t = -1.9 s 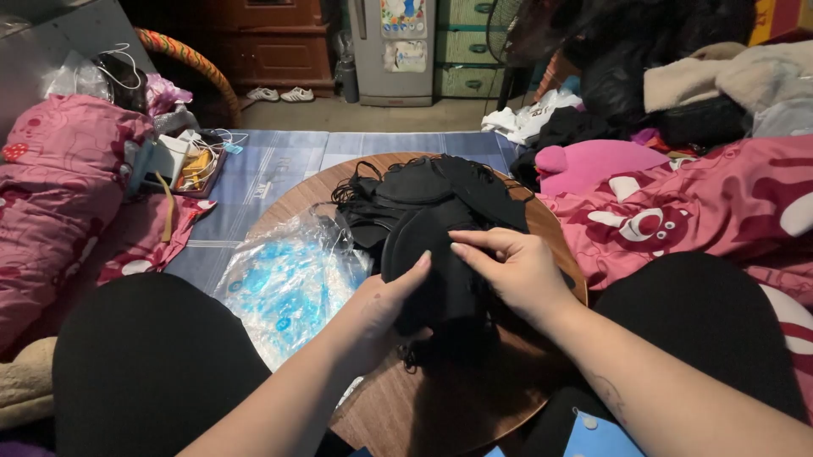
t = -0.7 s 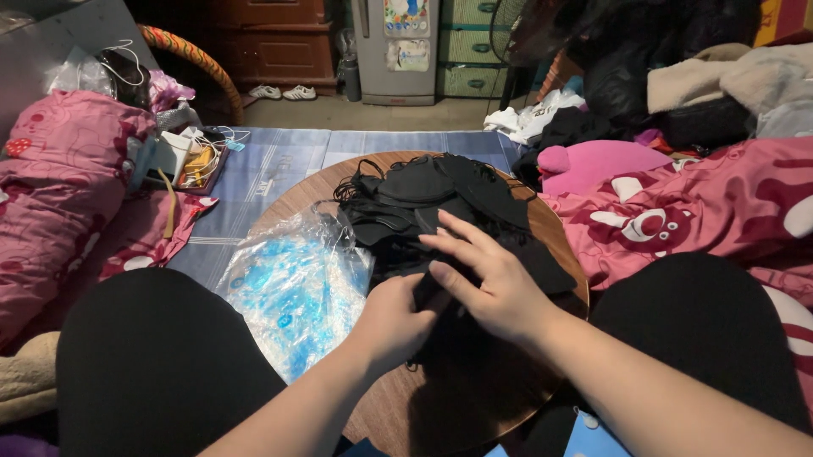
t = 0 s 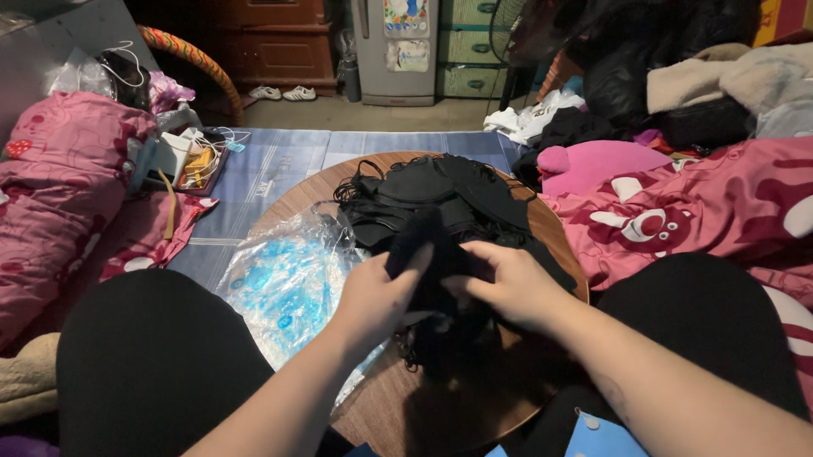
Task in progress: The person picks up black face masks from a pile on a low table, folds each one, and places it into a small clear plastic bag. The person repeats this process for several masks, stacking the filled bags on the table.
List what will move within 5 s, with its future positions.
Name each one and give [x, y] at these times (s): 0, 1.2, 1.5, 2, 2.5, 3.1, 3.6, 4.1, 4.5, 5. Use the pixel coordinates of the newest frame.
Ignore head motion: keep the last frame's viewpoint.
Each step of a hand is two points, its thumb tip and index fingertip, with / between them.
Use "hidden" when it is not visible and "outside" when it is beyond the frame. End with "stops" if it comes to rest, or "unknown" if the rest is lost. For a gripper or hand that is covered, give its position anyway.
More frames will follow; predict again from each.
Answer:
stack of black face masks: [434, 269] [457, 271] [454, 277] [453, 277] [454, 277] [457, 281] [457, 282] [458, 284] [471, 295] [480, 289]
small clear plastic bag: hidden hidden hidden hidden hidden hidden [316, 296] [324, 296] [416, 256] [453, 235]
left hand: [424, 274]/[418, 292] [382, 269]/[349, 284] [343, 323]/[334, 325] [323, 290]/[322, 293] [303, 306]/[305, 314] [339, 298]/[320, 301] [355, 337]/[338, 330] [344, 307]/[337, 306] [442, 296]/[446, 283] [424, 277]/[429, 264]
right hand: [451, 287]/[448, 257] [479, 230]/[471, 242] [472, 237]/[466, 241] [467, 237]/[463, 244] [470, 241]/[465, 246] [468, 243]/[464, 251] [470, 244]/[465, 255] [463, 246]/[460, 258] [478, 239]/[459, 256] [487, 235]/[477, 251]

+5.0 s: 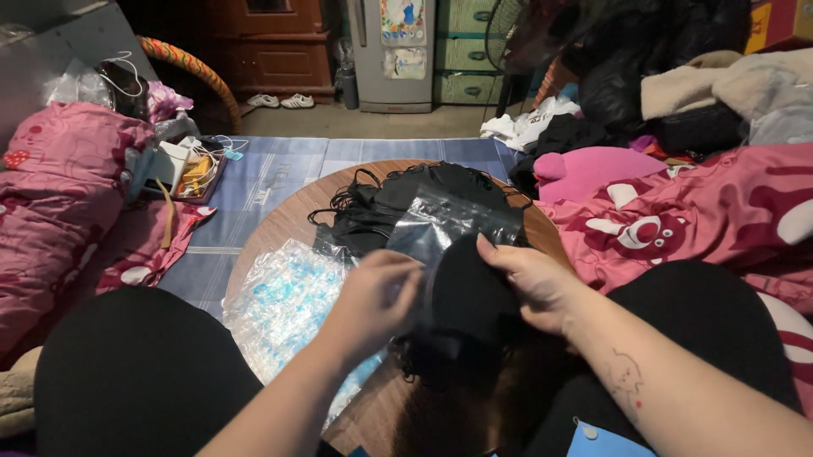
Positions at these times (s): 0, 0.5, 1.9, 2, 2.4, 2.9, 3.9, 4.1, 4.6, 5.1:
stack of black face masks: [475, 294] [483, 329] [436, 311] [437, 310] [450, 306] [471, 305] [490, 326] [476, 322] [439, 305] [452, 280]
small clear plastic bag: [447, 241] [417, 297] [427, 269] [431, 269] [430, 263] [423, 255] [413, 246] [405, 244] [452, 273] [478, 273]
left hand: [418, 284]/[423, 271] [383, 237]/[387, 265] [419, 258]/[427, 277] [415, 259]/[426, 267] [418, 258]/[432, 244] [436, 268]/[448, 246] [467, 303]/[482, 275] [453, 293]/[463, 267] [506, 344]/[529, 312] [410, 260]/[404, 238]
right hand: [481, 241]/[472, 257] [467, 279]/[463, 294] [427, 295]/[432, 279] [426, 296]/[427, 282] [448, 261]/[442, 266] [466, 255]/[460, 273] [478, 254]/[466, 262] [468, 266]/[452, 267] [492, 259]/[503, 290] [472, 260]/[486, 247]

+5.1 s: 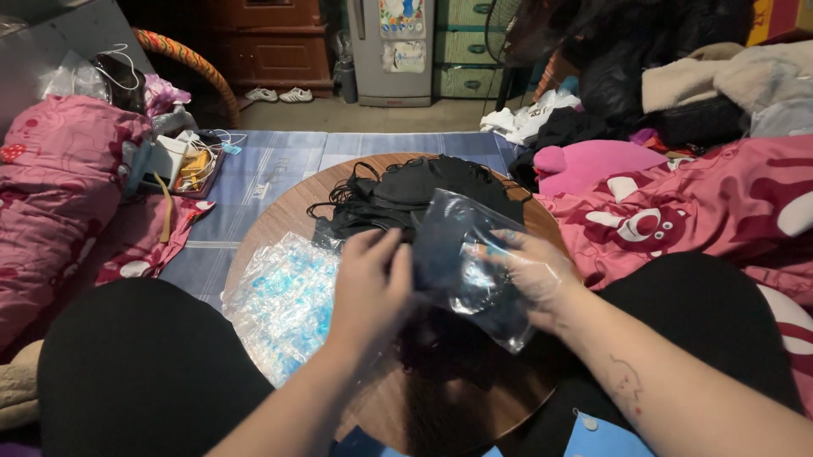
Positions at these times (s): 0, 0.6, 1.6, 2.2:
stack of black face masks: [451, 273] [441, 289] [456, 243] [446, 273]
small clear plastic bag: [476, 267] [467, 284] [459, 225] [437, 258]
left hand: [409, 253]/[402, 231] [432, 261]/[423, 287] [437, 253]/[427, 253] [440, 252]/[432, 255]
right hand: [470, 253]/[485, 240] [454, 277]/[461, 258] [497, 210]/[486, 206] [460, 254]/[458, 245]

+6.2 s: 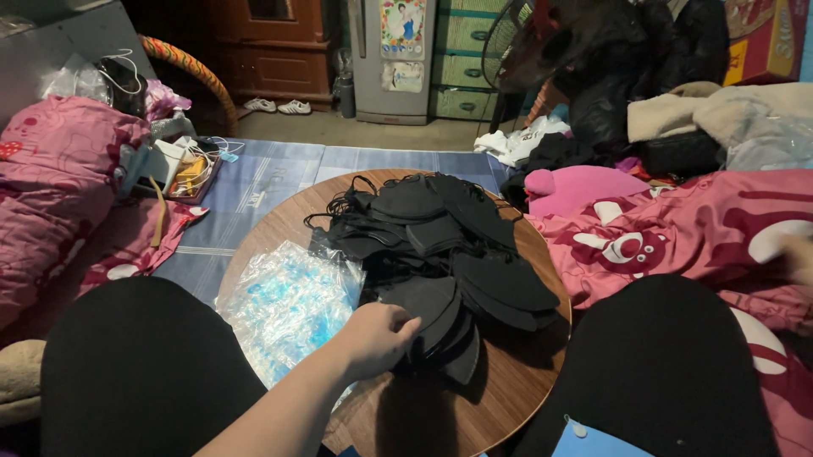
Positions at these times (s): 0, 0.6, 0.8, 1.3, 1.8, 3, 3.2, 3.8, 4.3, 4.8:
black face mask: [419, 305] [418, 307] [413, 307] [414, 304] [416, 305] [417, 302] [426, 309] [412, 297] [384, 281] [388, 283]
black face mask: [506, 282] hidden hidden hidden hidden hidden hidden [480, 283] [479, 286] [479, 291]
left hand: [416, 323]/[404, 337] [410, 326]/[402, 339] [409, 326]/[400, 340] [406, 323]/[402, 322] [402, 320]/[394, 317] [395, 283]/[393, 295] [419, 297]/[406, 299] [404, 283]/[410, 295] [378, 260]/[395, 279] [380, 268]/[397, 288]
right hand: [739, 229]/[763, 200] [455, 320]/[437, 276] [450, 326]/[437, 290] [443, 330]/[431, 287] [438, 319]/[434, 293] [438, 274]/[437, 273] [437, 262]/[435, 263] [462, 265]/[475, 235] [481, 300]/[490, 275] [489, 278]/[489, 281]

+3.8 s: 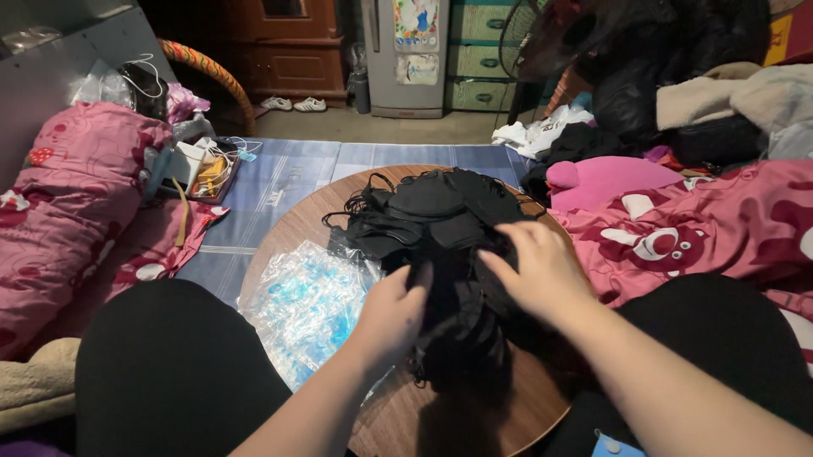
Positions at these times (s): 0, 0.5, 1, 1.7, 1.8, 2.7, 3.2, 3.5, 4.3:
black face mask: [438, 294] [410, 278] [413, 280] [436, 286] [435, 286] [401, 266] [410, 268] [416, 273] [436, 286]
black face mask: [508, 279] [506, 283] [507, 288] [473, 316] [470, 316] [454, 262] [446, 273] [444, 277] [444, 286]
left hand: [430, 280]/[437, 292] [404, 256]/[421, 276] [406, 265]/[422, 285] [438, 303]/[446, 292] [436, 306]/[438, 290] [425, 248]/[428, 271] [448, 265]/[449, 281] [446, 271]/[461, 290] [447, 281]/[461, 297]
right hand: [488, 261]/[501, 230] [507, 297]/[516, 271] [516, 274]/[516, 277] [473, 286]/[462, 284] [469, 287]/[465, 283] [478, 245]/[481, 235] [470, 257]/[463, 244] [470, 259]/[457, 248] [469, 262]/[457, 253]

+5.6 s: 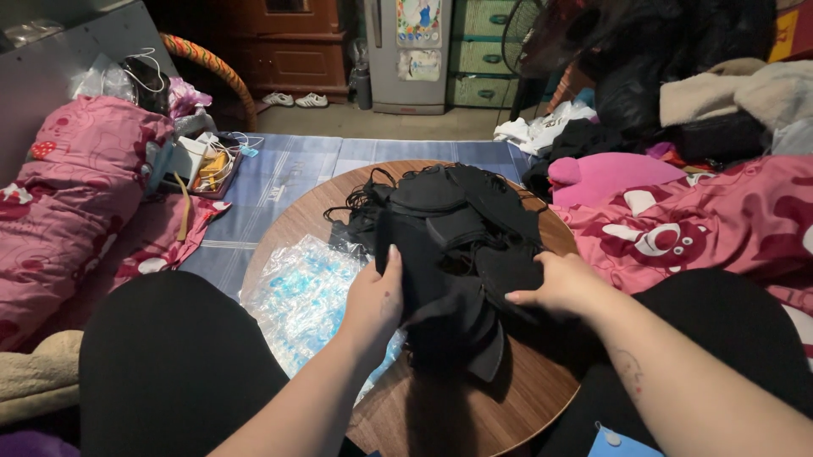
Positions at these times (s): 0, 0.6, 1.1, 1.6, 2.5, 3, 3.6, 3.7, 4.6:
black face mask: [406, 269] [409, 270] [399, 270] [435, 278] [417, 266] [428, 273] [449, 286] [449, 286] [444, 276]
black face mask: [412, 272] [414, 273] [403, 273] [438, 280] [421, 268] [431, 276] [453, 286] [453, 286] [447, 279]
black face mask: [511, 274] [510, 278] [479, 290] [470, 314] [467, 269] [464, 283] [459, 286] [459, 286] [452, 279]
left hand: [388, 246]/[407, 269] [400, 253]/[415, 283] [399, 272]/[409, 273] [445, 283]/[437, 301] [426, 250]/[452, 286] [452, 276]/[464, 289] [461, 284]/[469, 299] [460, 282]/[468, 300] [456, 275]/[455, 304]
right hand: [509, 300]/[537, 263] [511, 299]/[520, 276] [499, 254]/[490, 249] [471, 280]/[467, 278] [487, 242]/[488, 230] [472, 252]/[466, 243] [467, 254]/[463, 251] [468, 254]/[463, 251] [448, 261]/[448, 224]

